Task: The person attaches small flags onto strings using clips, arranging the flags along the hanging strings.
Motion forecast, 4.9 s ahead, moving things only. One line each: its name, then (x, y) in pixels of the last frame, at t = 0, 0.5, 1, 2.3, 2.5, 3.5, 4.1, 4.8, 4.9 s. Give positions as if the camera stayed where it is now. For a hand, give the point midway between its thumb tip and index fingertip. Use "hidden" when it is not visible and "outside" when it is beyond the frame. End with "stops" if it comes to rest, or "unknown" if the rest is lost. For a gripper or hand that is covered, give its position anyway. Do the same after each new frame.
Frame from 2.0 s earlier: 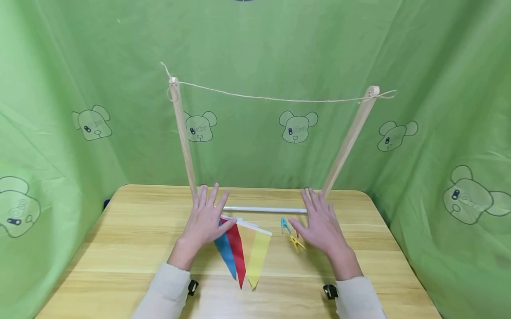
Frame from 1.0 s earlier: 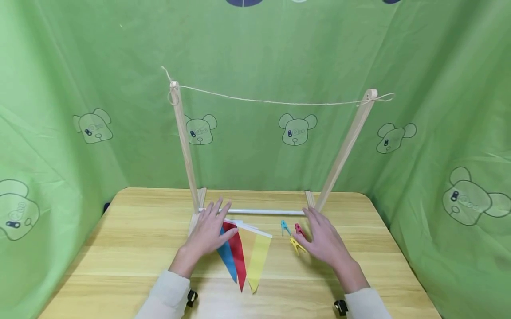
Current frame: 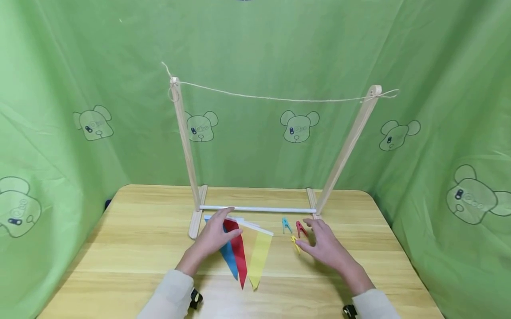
left hand: (251, 217) (252, 219) (251, 219) (254, 221) (254, 221) (255, 224) stops
right hand: (312, 229) (311, 235) (311, 239) (309, 246) stops

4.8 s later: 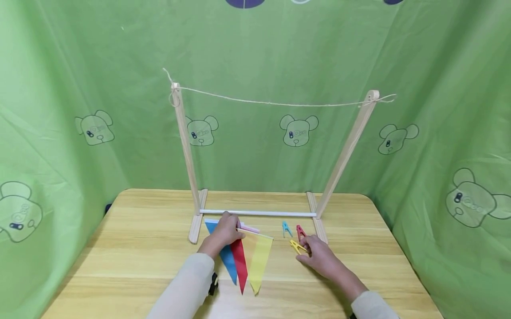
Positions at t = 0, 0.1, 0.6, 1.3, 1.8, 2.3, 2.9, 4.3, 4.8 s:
yellow triangular flag: (257, 253) (257, 254) (258, 253) (258, 252) (258, 253) (258, 251) (259, 250) (255, 244) (253, 242)
left hand: (254, 232) (255, 232) (255, 231) (257, 230) (257, 233) (256, 233) (256, 233) (258, 225) (256, 221)
right hand: (310, 250) (310, 250) (310, 250) (310, 250) (310, 250) (312, 249) (312, 250) (313, 245) (313, 240)

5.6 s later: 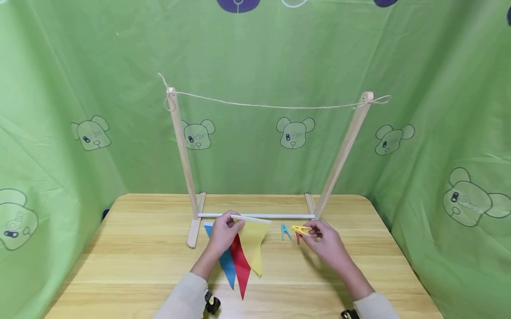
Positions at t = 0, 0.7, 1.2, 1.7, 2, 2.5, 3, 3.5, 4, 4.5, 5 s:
yellow triangular flag: (253, 238) (254, 230) (257, 221) (259, 212) (260, 207) (264, 203) (268, 198) (272, 194) (275, 191) (277, 186) (281, 179)
yellow clothespin: (301, 230) (302, 223) (304, 217) (305, 207) (305, 201) (308, 193) (309, 183) (312, 174) (316, 160) (319, 150) (325, 142)
left hand: (256, 219) (258, 214) (262, 205) (263, 197) (264, 193) (266, 188) (270, 183) (275, 179) (279, 175) (280, 170) (284, 163)
right hand: (315, 231) (316, 224) (319, 218) (320, 208) (319, 202) (323, 194) (325, 185) (328, 176) (332, 163) (335, 153) (342, 145)

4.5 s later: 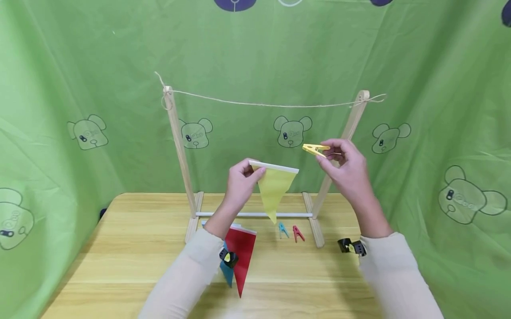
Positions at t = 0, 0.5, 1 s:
yellow triangular flag: (274, 184) (278, 178) (281, 171)
yellow clothespin: (315, 149) (322, 140) (325, 133)
left hand: (277, 168) (281, 162) (284, 155)
right hand: (331, 152) (338, 143) (342, 136)

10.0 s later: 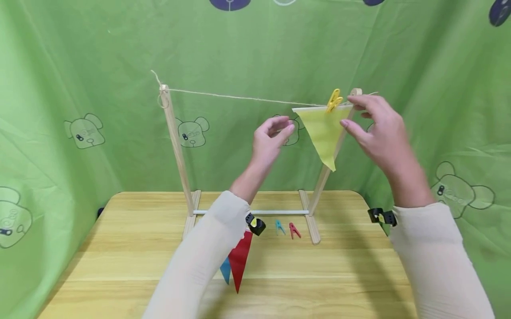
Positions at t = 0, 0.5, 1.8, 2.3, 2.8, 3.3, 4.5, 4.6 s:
left hand: (304, 123) (294, 134) (266, 167) (260, 181) (258, 194) (253, 208) (243, 221) (242, 221)
right hand: (356, 111) (351, 131) (325, 176) (318, 188) (310, 199) (304, 212) (303, 225) (303, 226)

